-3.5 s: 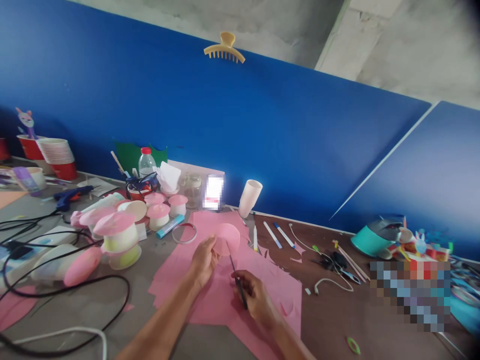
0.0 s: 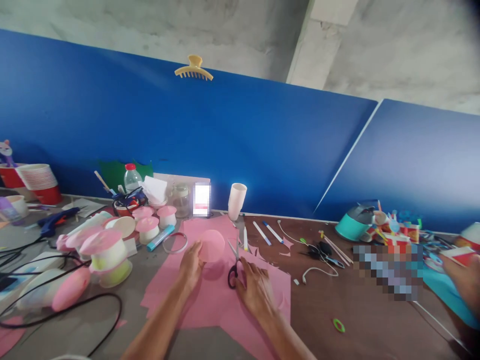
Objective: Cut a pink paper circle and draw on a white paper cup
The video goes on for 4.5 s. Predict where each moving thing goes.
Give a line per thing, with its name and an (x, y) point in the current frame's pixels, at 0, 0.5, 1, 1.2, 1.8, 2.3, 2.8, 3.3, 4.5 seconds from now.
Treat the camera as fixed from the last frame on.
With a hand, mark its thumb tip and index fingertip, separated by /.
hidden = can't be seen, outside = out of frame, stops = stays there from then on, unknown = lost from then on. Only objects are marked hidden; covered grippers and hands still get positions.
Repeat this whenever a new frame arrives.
pink paper circle: hidden (211, 242) (226, 253) (232, 259) (234, 259) (233, 260) (237, 261) (236, 264) (233, 264)
black-handled scissors: (236, 264) (234, 265) (235, 280) stops
right hand: (239, 274)/(239, 258) (237, 273)/(238, 257) (240, 265)/(238, 260) (240, 265)/(244, 278) (237, 264)/(241, 276) (236, 269)/(237, 277) (240, 266)/(240, 276) (240, 266)/(240, 276) (237, 267)/(235, 272)

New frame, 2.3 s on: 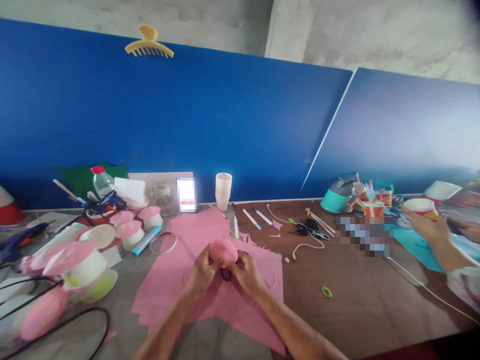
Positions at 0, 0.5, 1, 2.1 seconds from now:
left hand: (226, 260)/(221, 252) (228, 257)/(225, 256) (226, 258)/(227, 263) (227, 258)/(227, 266)

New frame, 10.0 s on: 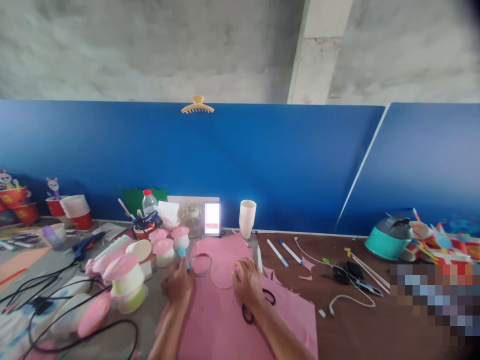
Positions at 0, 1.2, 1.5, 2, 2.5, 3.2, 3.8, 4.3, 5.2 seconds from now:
blue glue stick: (185, 259) (234, 265) (242, 260) (242, 260) (233, 267) stops
thin pink ring: (201, 264) (201, 264) (203, 263) (172, 271) (176, 268) stops
left hand: (188, 268)/(186, 259) (216, 265)/(220, 261) (214, 273)/(219, 271) (204, 265)/(197, 258) (230, 277)/(230, 265) (230, 274)/(231, 271) (225, 265)/(229, 264) (229, 273)/(228, 267) (226, 269)/(226, 276)
right hand: (238, 272)/(232, 267) (235, 259)/(233, 268) (242, 255)/(244, 264) (242, 255)/(244, 263) (232, 260)/(235, 270) (244, 250)/(244, 263) (246, 250)/(246, 264) (242, 251)/(241, 266) (257, 244)/(259, 260)

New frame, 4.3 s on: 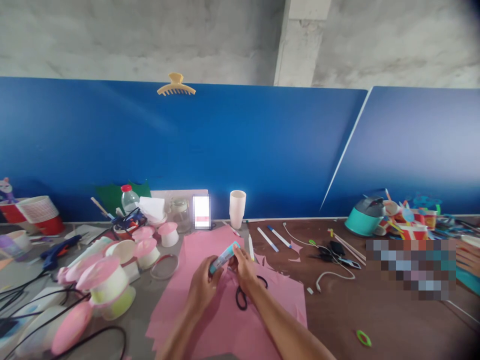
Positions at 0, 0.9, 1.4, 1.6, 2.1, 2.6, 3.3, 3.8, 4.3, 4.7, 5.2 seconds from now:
blue glue stick: (223, 258) (225, 257) (210, 252) (211, 252) (212, 250) (224, 257) stops
blue glue stick cap: (234, 247) (238, 247) (237, 253) (233, 250) (234, 257) hidden hidden hidden hidden hidden hidden
left hand: (221, 265)/(219, 260) (217, 261)/(218, 268) (207, 254)/(208, 264) (209, 256)/(209, 262) (214, 258)/(215, 258) (224, 266)/(229, 264) (227, 271)/(220, 268) (228, 271)/(227, 271) (228, 271)/(228, 269) (233, 276)/(221, 272) (235, 277)/(222, 276)
right hand: (233, 242)/(232, 257) (247, 234)/(250, 249) (238, 244)/(238, 252) (234, 255)/(232, 250) (228, 253)/(223, 247) (223, 253)/(224, 258) stops

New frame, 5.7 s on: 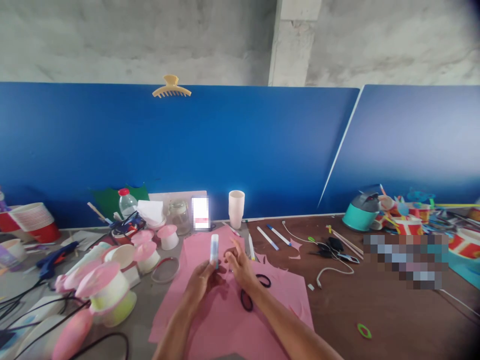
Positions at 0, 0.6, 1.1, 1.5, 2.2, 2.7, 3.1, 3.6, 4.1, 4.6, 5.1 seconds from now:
blue glue stick: (215, 251) (233, 248) (226, 258) (225, 260) (225, 260) (227, 262) (234, 250) (228, 259) (240, 250) (230, 258) (239, 248)
left hand: (221, 260)/(222, 266) (203, 258)/(206, 255) (214, 276)/(209, 258) (215, 278)/(211, 260) (207, 270)/(214, 263) (207, 272)/(213, 262) (207, 273)/(214, 263) (211, 273)/(217, 264) stops
right hand: (226, 253)/(221, 249) (230, 251)/(226, 249) (222, 261)/(223, 262) (223, 262)/(224, 266) (224, 261)/(226, 267) (225, 262)/(228, 271) (234, 249)/(234, 261) (226, 260)/(228, 267) (237, 245)/(241, 260) (228, 260)/(230, 265) (239, 244)/(242, 259)

